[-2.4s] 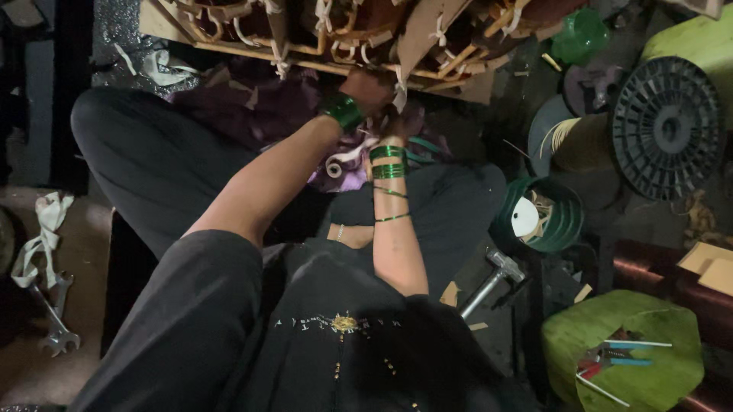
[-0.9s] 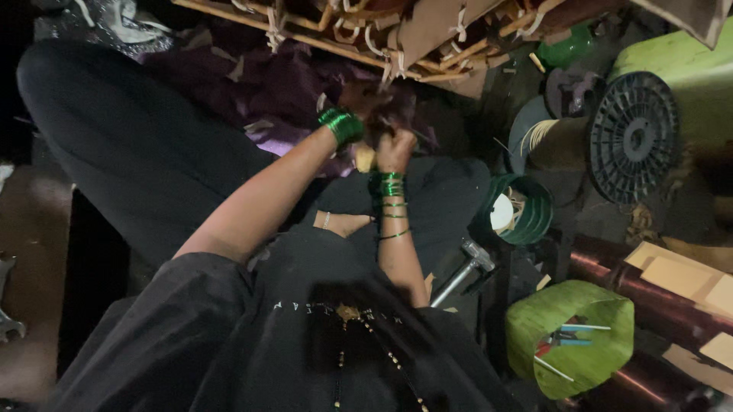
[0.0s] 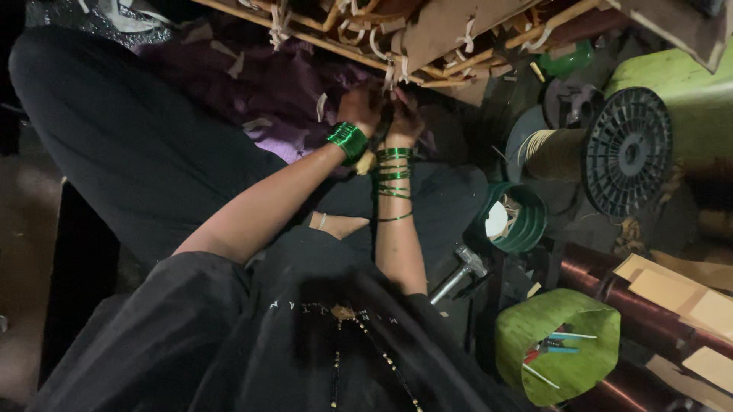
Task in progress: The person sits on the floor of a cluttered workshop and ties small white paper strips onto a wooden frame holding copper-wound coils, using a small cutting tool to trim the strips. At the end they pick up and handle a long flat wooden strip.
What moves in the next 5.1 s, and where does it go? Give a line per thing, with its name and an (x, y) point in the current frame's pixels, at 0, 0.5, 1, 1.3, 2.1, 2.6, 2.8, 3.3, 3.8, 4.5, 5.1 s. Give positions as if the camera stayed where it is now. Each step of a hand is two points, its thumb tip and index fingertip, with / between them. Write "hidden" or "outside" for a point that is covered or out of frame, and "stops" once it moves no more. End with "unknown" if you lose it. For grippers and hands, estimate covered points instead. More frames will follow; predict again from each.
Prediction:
long white tying strip: (388, 85) (391, 89) (388, 88) (394, 95) (388, 83) (392, 93) (378, 101) (384, 83) (387, 80) (399, 84) (387, 91)
green-handled cutters: (412, 144) (412, 144) (412, 144) (412, 144) (412, 144) (412, 144) (412, 144) (412, 144) (412, 144) (412, 144) (418, 128)
left hand: (394, 89)/(390, 76) (395, 93)/(394, 79) (377, 78)/(374, 77) (384, 103)/(393, 88) (392, 82)/(393, 81) (400, 93)/(400, 80) (397, 95)/(384, 72) (378, 67)/(368, 74) (396, 80)/(395, 63) (403, 84)/(393, 61) (397, 91)/(392, 70)
right hand: (396, 72)/(398, 59) (392, 91)/(380, 90) (410, 85)/(402, 74) (392, 117)/(387, 101) (402, 95)/(393, 82) (398, 92)/(409, 89) (389, 95)/(397, 91) (407, 90)/(410, 91) (375, 129)/(375, 111) (351, 143)/(358, 121) (391, 142)/(394, 105)

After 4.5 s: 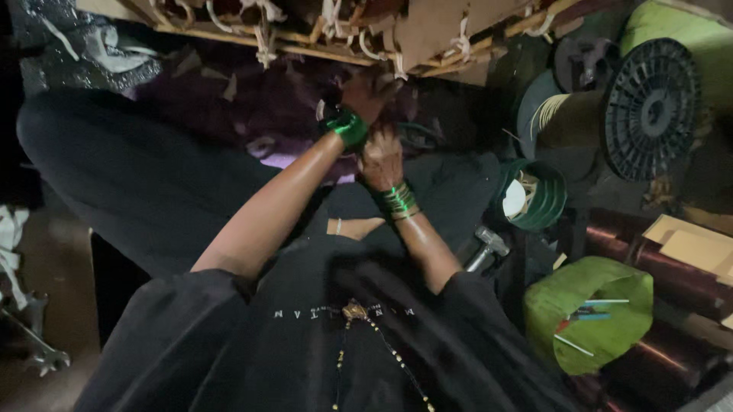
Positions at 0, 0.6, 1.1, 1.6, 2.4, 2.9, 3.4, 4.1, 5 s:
long white tying strip: (397, 76) (386, 86) (390, 82) (383, 104) (394, 133) (492, 122) (427, 140) (471, 72) (500, 50)
green-handled cutters: (417, 135) (421, 116) (425, 102) (410, 94) hidden hidden (428, 145) stops
left hand: (401, 75)/(388, 52) (395, 84)/(388, 63) (391, 81)/(394, 77) (387, 81)/(400, 81) (396, 129)/(400, 118) (502, 59)/(510, 10) (501, 11)/outside (457, 43)/outside (470, 52)/(457, 13)
right hand: (357, 143)/(360, 121) (397, 133)/(394, 95) (410, 110)/(419, 103) (402, 105)/(403, 81) (419, 137)/(416, 131) (512, 99)/(512, 107) (502, 57)/(516, 49) (489, 43)/(529, 18) (494, 37)/(519, 26)

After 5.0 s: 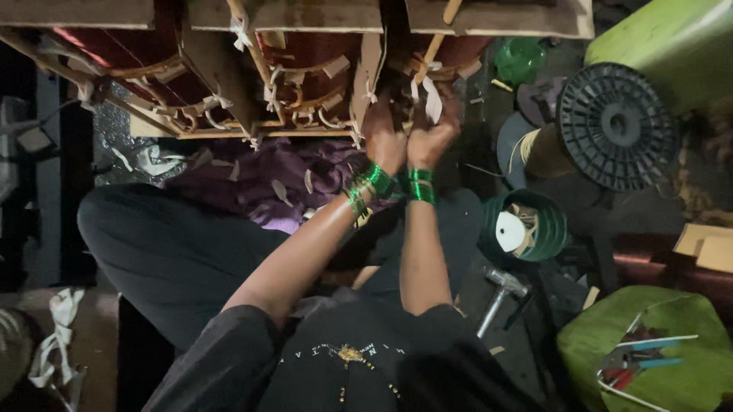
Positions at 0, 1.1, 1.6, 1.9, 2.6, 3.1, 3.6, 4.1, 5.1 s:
long white tying strip: (431, 101) (412, 139) (425, 130) (415, 108) (429, 100) (419, 99) (433, 129) (427, 127) (438, 109)
left hand: (408, 107)/(390, 83) (410, 112)/(418, 110) (410, 115)/(422, 111) (411, 118)/(415, 118) (407, 139)/(412, 118) (394, 130)/(399, 103) (425, 132)/(419, 116) (413, 122)/(398, 121) (399, 131)/(404, 116)
right hand: (420, 92)/(438, 79) (421, 129)/(425, 123) (431, 131)/(424, 128) (424, 108)/(419, 109) (454, 115)/(446, 124) (457, 90)/(451, 97) (433, 124)/(424, 110) (433, 119)/(427, 110) (453, 79)/(450, 70)

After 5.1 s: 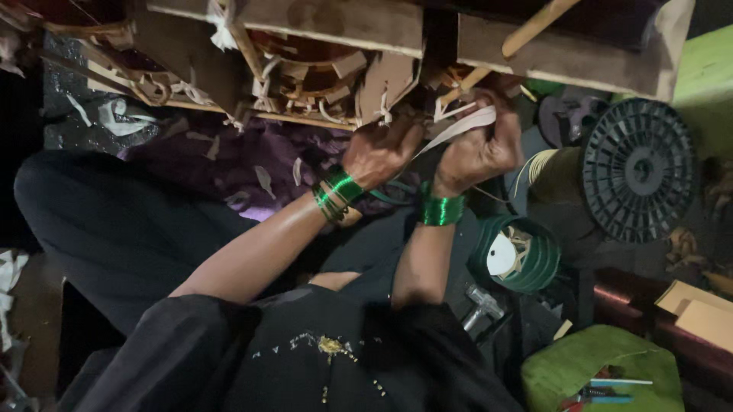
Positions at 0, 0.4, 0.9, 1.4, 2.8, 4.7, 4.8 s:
long white tying strip: (458, 128) (423, 177) (336, 185) (326, 190) (328, 187) (457, 167) (458, 179)
green-handled cutters: (395, 191) (416, 179) (443, 162) (473, 144) (468, 131) (389, 235) (389, 235)
left hand: (408, 138)/(417, 122) (421, 138)/(426, 106) (435, 119)/(441, 107) (436, 125)/(447, 129) (445, 123)/(440, 135) (456, 100)/(445, 84) (440, 157)/(431, 139)
right hand: (484, 102)/(483, 91) (428, 174)/(450, 155) (399, 170)/(409, 163) (470, 161)/(486, 153) (471, 149)/(476, 112) unknown

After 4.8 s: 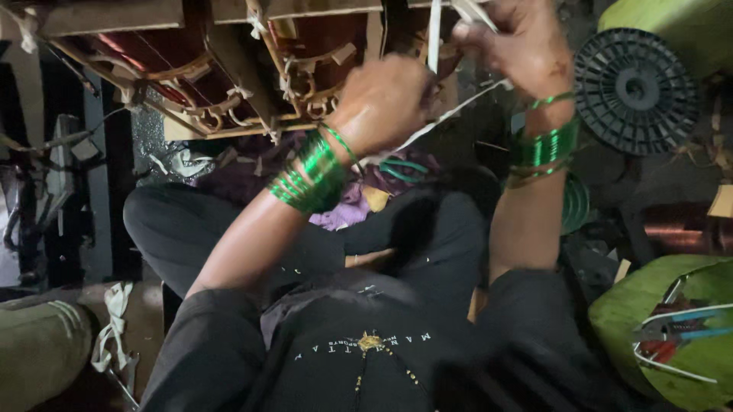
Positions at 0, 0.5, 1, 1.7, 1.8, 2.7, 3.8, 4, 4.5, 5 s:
long white tying strip: (449, 112) (457, 22) (450, 58) (461, 54) (456, 58) (454, 25) (459, 22) (465, 19) (448, 16) (459, 10)
left hand: (428, 95)/(417, 83) (430, 45)/(415, 46) (421, 19)/(431, 39) (447, 40)/(457, 49) (446, 39)/(457, 50) (448, 49)/(454, 49) (446, 51)/(446, 35) (442, 54)/(441, 27) (420, 62)/(421, 43) (427, 62)/(424, 49)
right hand: (462, 33)/(466, 28) (454, 33)/(476, 7) (448, 30)/(468, 8) (460, 62)/(473, 43) (467, 74)/(469, 46) (489, 22)/(477, 24) (457, 41)/(458, 24) (459, 27)/(459, 34) outside (465, 15)/(458, 4)

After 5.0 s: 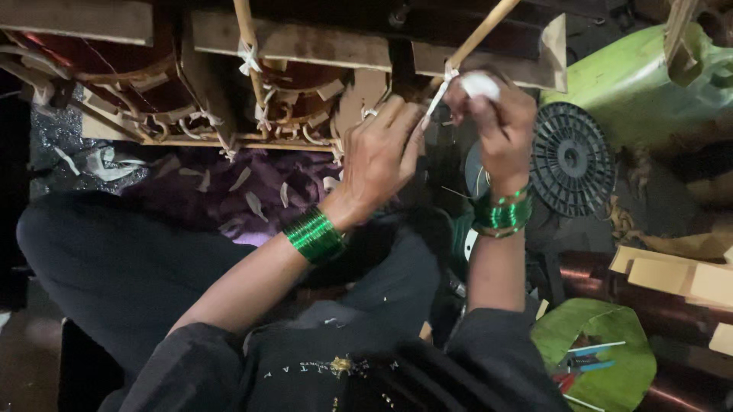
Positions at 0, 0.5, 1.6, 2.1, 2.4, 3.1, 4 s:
long white tying strip: (460, 89) (440, 124) (441, 117) (467, 114) (479, 95) hidden (456, 89)
green-handled cutters: (373, 208) (373, 208) hidden hidden hidden hidden (479, 122)
left hand: (420, 126)/(419, 114) (427, 117)/(432, 95) (435, 109)/(450, 70) (425, 125)/(426, 113) (420, 123)/(424, 113) unknown
right hand: (469, 99)/(460, 83) (463, 114)/(450, 103) (445, 105)/(451, 106) (484, 94)/(486, 84) (507, 70)/(504, 61) (353, 202)/(355, 187) (474, 145)/(476, 128)

